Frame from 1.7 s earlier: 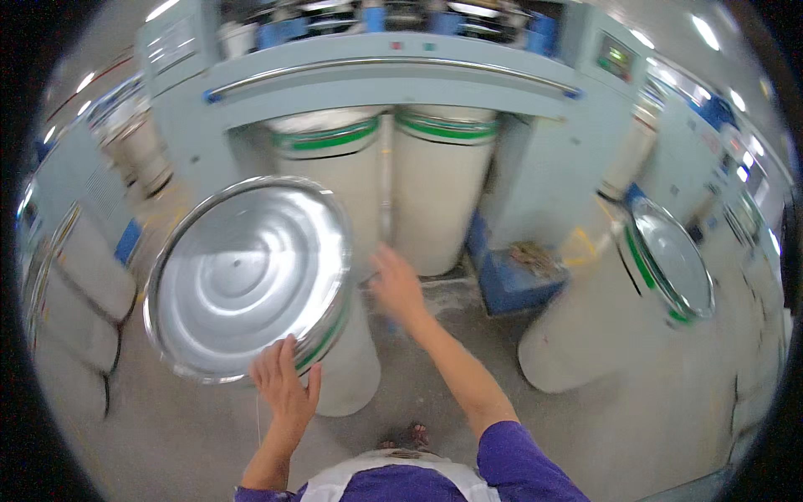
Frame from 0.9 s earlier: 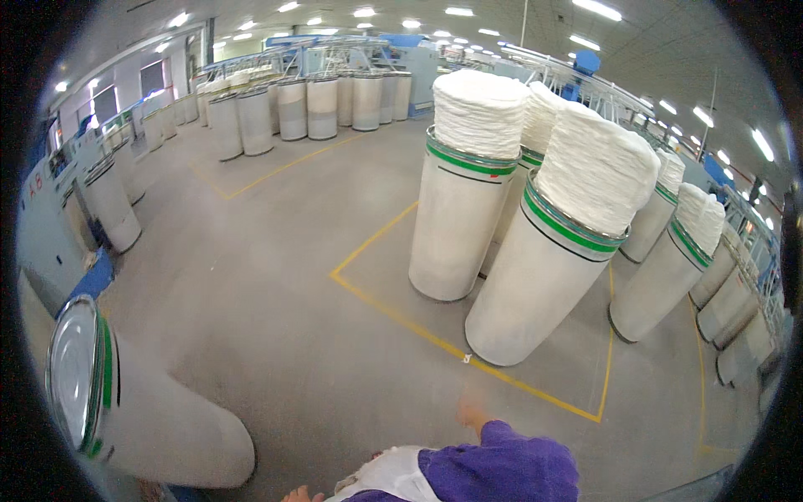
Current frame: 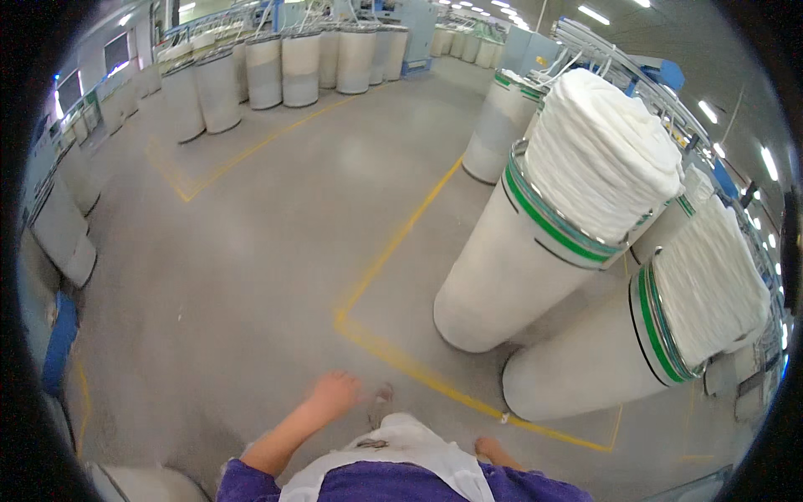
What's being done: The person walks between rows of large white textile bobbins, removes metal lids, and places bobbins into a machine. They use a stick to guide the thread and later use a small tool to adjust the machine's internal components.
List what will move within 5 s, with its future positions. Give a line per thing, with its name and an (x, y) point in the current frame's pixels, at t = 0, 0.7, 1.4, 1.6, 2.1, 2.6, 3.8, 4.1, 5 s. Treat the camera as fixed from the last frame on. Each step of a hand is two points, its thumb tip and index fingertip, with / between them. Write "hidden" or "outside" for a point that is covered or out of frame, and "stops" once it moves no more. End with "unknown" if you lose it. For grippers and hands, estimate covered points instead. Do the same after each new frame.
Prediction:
left hand: (363, 399)/(356, 382) (273, 319)/(265, 324) (352, 167)/(348, 171) (349, 165)/(345, 169) (390, 103)/(386, 107) (396, 101)/(394, 103) (449, 77)/(448, 79) (449, 70)/(447, 71) (457, 66)/(455, 68)
right hand: (472, 453)/(470, 446) (411, 213)/(411, 215) (421, 153)/(423, 157) (417, 126)/(416, 128) (452, 155)/(453, 158) (446, 96)/(446, 98) (464, 87)/(464, 89) (465, 92)/(466, 94) (481, 85)/(482, 87)

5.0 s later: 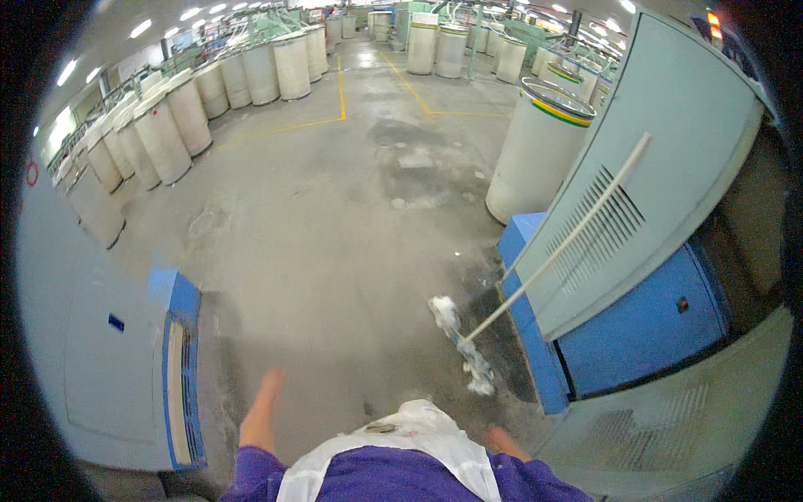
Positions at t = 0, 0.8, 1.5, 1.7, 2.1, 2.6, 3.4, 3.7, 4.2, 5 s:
empty white can with yellow and green stripes: (537, 153) (537, 153) (552, 145) (559, 149) (556, 152) (556, 140) (539, 137) (530, 110) stops
empty white can with yellow and green stripes: hidden (600, 119) (600, 119) (600, 119) (600, 119) (600, 119) (633, 140) hidden hidden hidden
thin wooden cleaning stick: hidden hidden hidden hidden hidden hidden hidden hidden (690, 37) (678, 75)
left hand: (287, 376)/(283, 374) (307, 249)/(301, 255) (396, 131)/(392, 133) (415, 127)/(410, 129) (488, 109)/(488, 109) (592, 114)/(598, 106) (653, 154)/(656, 150) (664, 183)/(668, 182) (661, 187)/(664, 188) (665, 184)/(670, 192)
right hand: (478, 440)/(482, 436) (462, 211)/(465, 216) (587, 131)/(599, 139) (596, 147)/(607, 148) (597, 151)/(605, 157) (596, 137)/(592, 148) (557, 130)/(562, 129) (643, 78)/(651, 75) (680, 31)/(681, 29) (621, 56)/(632, 56)

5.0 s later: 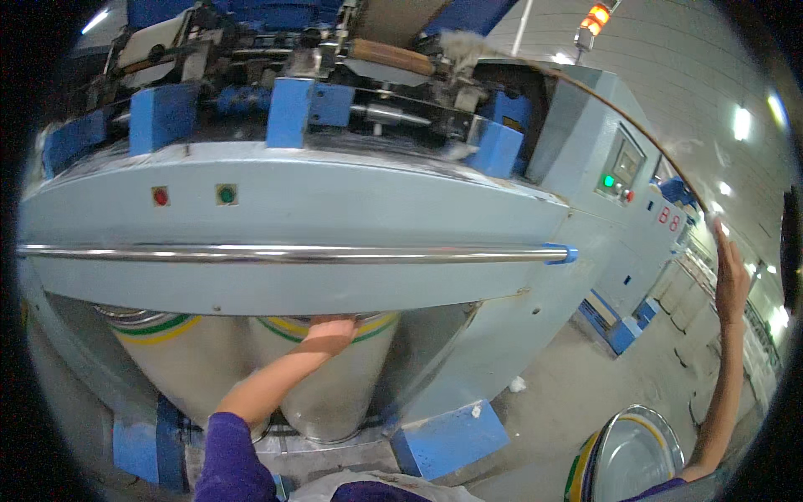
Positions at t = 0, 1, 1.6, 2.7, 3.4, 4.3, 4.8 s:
thin wooden cleaning stick: (627, 119) (556, 97) (537, 124) (493, 109) (494, 120) (560, 120) hidden
left hand: (363, 321)/(356, 308) (358, 328)/(345, 307) (357, 327)/(339, 309) (355, 327)/(341, 304) (357, 329)/(343, 308) (356, 322)/(348, 303) (363, 323)/(352, 302)
right hand: (722, 252)/(718, 219) (628, 134)/(620, 119) (612, 141)/(609, 136) (536, 124)/(541, 121) (542, 140)/(547, 139) (601, 128)/(601, 126) unknown

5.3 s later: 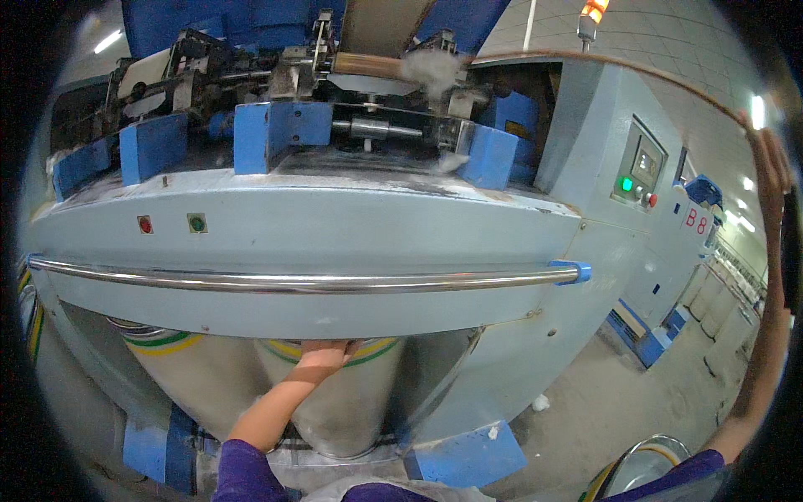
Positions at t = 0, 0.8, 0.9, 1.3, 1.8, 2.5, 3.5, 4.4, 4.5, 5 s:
thin wooden cleaning stick: hidden (473, 105) (472, 105) (471, 111) (528, 102) (509, 115) (497, 123) hidden (745, 106) (712, 97)
left hand: (360, 345)/(351, 319) (362, 342)/(353, 317) (363, 341)/(353, 315) (361, 340)/(352, 318) (364, 340)/(354, 320) (363, 341)/(353, 321) (360, 345)/(350, 319) (353, 351)/(342, 331) (351, 350)/(340, 328) (332, 353)/(320, 333)

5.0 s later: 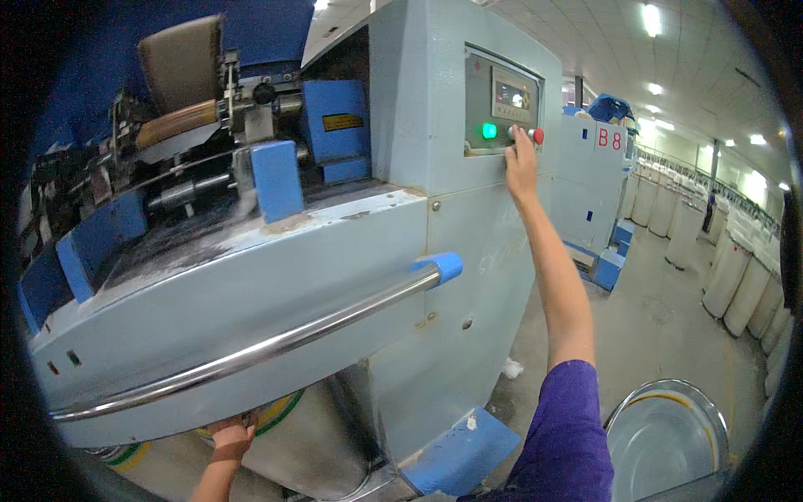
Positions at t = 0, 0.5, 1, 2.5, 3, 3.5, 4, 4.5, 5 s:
striped can full of white cotton sliver: (301, 446) (301, 446) (283, 438) outside outside hidden hidden hidden hidden
left hand: (255, 419)/(239, 402) (260, 420)/(242, 404) (281, 397)/(276, 378) unknown
right hand: (511, 146)/(517, 127) (416, 312)/(405, 301) (331, 372)/(326, 360) outside unknown

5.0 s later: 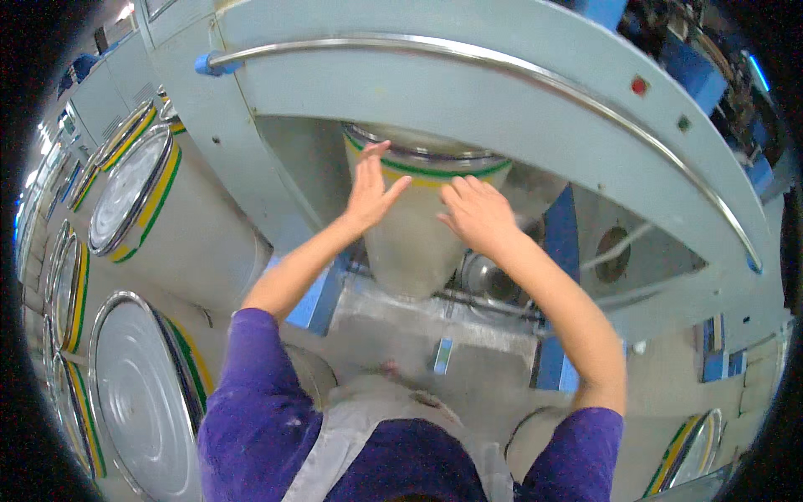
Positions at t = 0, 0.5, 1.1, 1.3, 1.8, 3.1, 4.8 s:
empty white can with yellow and green stripes: (642, 457) hidden hidden hidden hidden hidden (620, 453)
empty white can with yellow and green stripes: (169, 395) (169, 395) (169, 395) (169, 395) (169, 395) (169, 395) (261, 408)
striped can full of white cotton sliver: (417, 213) (421, 218) (405, 219) (384, 235) (324, 331) outside hidden
left hand: (406, 187)/(390, 153) (372, 157)/(360, 125) (522, 246)/(503, 236) (486, 306)/(472, 296) (296, 482)/(272, 467) outside (174, 351)/(158, 331)
right hand: (446, 217)/(452, 197) (414, 170)/(419, 159) (549, 200)/(543, 191) (518, 243)/(505, 219) (489, 355)/(477, 326) (527, 424)/(523, 420) (679, 423)/(681, 428)

